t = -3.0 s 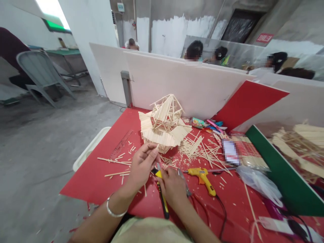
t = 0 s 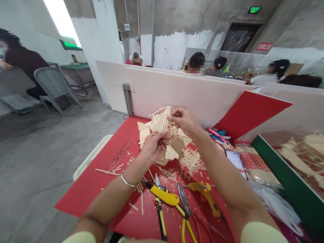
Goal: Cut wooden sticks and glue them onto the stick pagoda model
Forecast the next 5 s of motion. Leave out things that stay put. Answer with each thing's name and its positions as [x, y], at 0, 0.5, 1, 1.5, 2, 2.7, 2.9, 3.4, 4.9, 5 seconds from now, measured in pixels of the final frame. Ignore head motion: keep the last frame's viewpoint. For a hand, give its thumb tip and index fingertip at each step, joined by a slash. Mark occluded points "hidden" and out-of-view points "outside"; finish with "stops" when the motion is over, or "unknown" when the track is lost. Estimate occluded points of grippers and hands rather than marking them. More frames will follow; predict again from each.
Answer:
yellow utility knife: [164, 195] [164, 195] [164, 195] [155, 192] [168, 189] [161, 194] [161, 195] [162, 194] [168, 189] [164, 193]
short wooden stick: [167, 124] [167, 124] [169, 149] [146, 184] [139, 184] [140, 185] [140, 186] [141, 184] [144, 175] [146, 177]
left hand: [166, 132]/[167, 133] [167, 131]/[166, 133] [168, 161]/[167, 162] [147, 183]/[149, 182] [139, 181]/[143, 177] [148, 186]/[148, 191] [148, 187]/[148, 195] [149, 185]/[149, 193] [144, 179]/[147, 173] [146, 181]/[149, 177]
right hand: [167, 117]/[173, 116] [167, 117]/[173, 116] [173, 141]/[172, 137] [157, 198]/[157, 185] [172, 202]/[170, 189] [166, 204]/[166, 186] [166, 205]/[165, 187] [167, 205]/[166, 188] stops

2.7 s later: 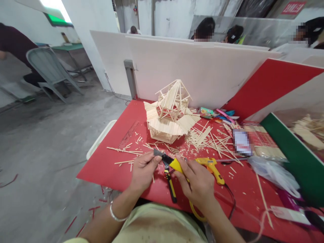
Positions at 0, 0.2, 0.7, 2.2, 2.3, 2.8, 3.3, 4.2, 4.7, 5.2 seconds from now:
short wooden stick: [153, 156] [153, 156] [154, 155] [155, 148] [157, 149] [155, 155] [154, 155] [152, 147] [180, 127] [180, 104]
left hand: [161, 156]/[161, 161] [161, 157]/[161, 164] [161, 156]/[162, 163] [156, 151]/[158, 146] [158, 152]/[160, 150] [162, 157]/[162, 161] [161, 156]/[161, 164] [154, 149]/[156, 145] [179, 127]/[177, 125] [181, 115]/[182, 119]
right hand: [178, 172]/[178, 156] [178, 173]/[178, 157] [179, 172]/[178, 158] [179, 172]/[181, 158] [179, 172]/[180, 158] [178, 172]/[177, 158] [177, 172]/[176, 159] [175, 167]/[177, 156] [185, 131]/[183, 128] [183, 95]/[181, 98]

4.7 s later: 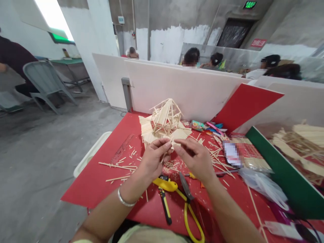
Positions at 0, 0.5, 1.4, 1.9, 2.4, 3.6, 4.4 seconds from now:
short wooden stick: [172, 143] [172, 121] [169, 116] [169, 115] [169, 115] [169, 116] [171, 122]
left hand: [171, 144]/[169, 141] [173, 131]/[174, 134] [171, 124]/[169, 126] [169, 122]/[169, 124] [172, 125]/[169, 125] [171, 127]/[170, 126] [172, 135]/[170, 133]
right hand: [177, 147]/[175, 143] [174, 113]/[173, 116] [170, 109]/[177, 109] [169, 108]/[176, 107] [169, 108]/[175, 106] [170, 109]/[174, 107] [175, 115]/[177, 111]

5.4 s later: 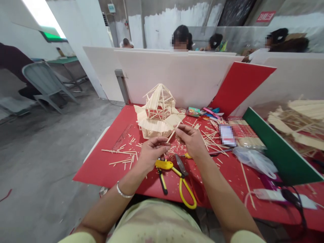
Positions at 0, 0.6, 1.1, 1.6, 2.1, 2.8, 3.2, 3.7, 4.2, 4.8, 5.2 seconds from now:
short wooden stick: [173, 134] [194, 169] [199, 137] hidden hidden hidden hidden hidden hidden hidden hidden
longer wooden stick: hidden hidden hidden hidden [170, 141] [160, 114] [159, 111] [159, 111] [167, 107] [156, 120] [161, 106]
left hand: [170, 148]/[167, 141] [167, 154]/[168, 158] [175, 155]/[175, 159] [172, 151]/[173, 155] [171, 141]/[172, 143] [162, 119]/[162, 120] [161, 117]/[161, 120] [160, 116]/[161, 118] [161, 120]/[162, 120] [155, 113]/[159, 114] [162, 114]/[164, 115]
right hand: [176, 129]/[174, 127] [195, 191]/[193, 190] [199, 138]/[198, 138] unknown

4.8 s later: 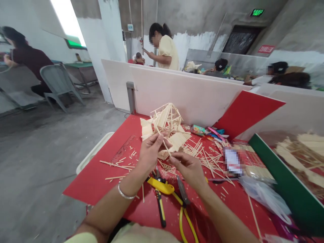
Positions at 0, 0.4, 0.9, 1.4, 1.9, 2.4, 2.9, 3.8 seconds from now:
longer wooden stick: [164, 142] [171, 127] [168, 127] [166, 125] [167, 125] [167, 125] [167, 125] [149, 162]
left hand: [164, 135]/[167, 135] [170, 136]/[171, 135] [168, 132]/[168, 133] [168, 130]/[168, 131] [169, 129]/[168, 130] [167, 129]/[168, 130] [168, 129]/[168, 130] [143, 174]/[145, 174]
right hand: [174, 156]/[172, 157] [174, 127]/[173, 128] [171, 115]/[175, 115] [169, 113]/[174, 113] [169, 113]/[174, 112] [169, 113]/[174, 112] [169, 113]/[174, 112] [156, 193]/[159, 181]

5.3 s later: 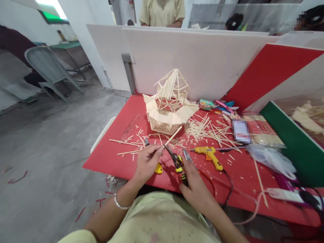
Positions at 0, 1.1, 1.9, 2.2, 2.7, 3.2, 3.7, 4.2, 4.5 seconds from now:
black and yellow cutting pliers: [178, 165] [177, 167] [178, 163] [175, 163] [177, 161] [169, 157] [171, 160] stops
longer wooden stick: [171, 138] [176, 150] [162, 141] [165, 139] [158, 146] [160, 146] [162, 149] stops
left hand: [162, 150]/[165, 152] [167, 159]/[167, 165] [163, 150]/[166, 150] [171, 149]/[172, 137] [159, 148]/[161, 142] [163, 151]/[164, 147] stops
right hand: [183, 181]/[181, 158] [181, 178]/[177, 159] [181, 188]/[175, 177] [187, 197]/[173, 181] [175, 173]/[176, 156] [169, 168]/[174, 152] [170, 172]/[170, 159] [171, 171]/[175, 154] [169, 172]/[173, 154]

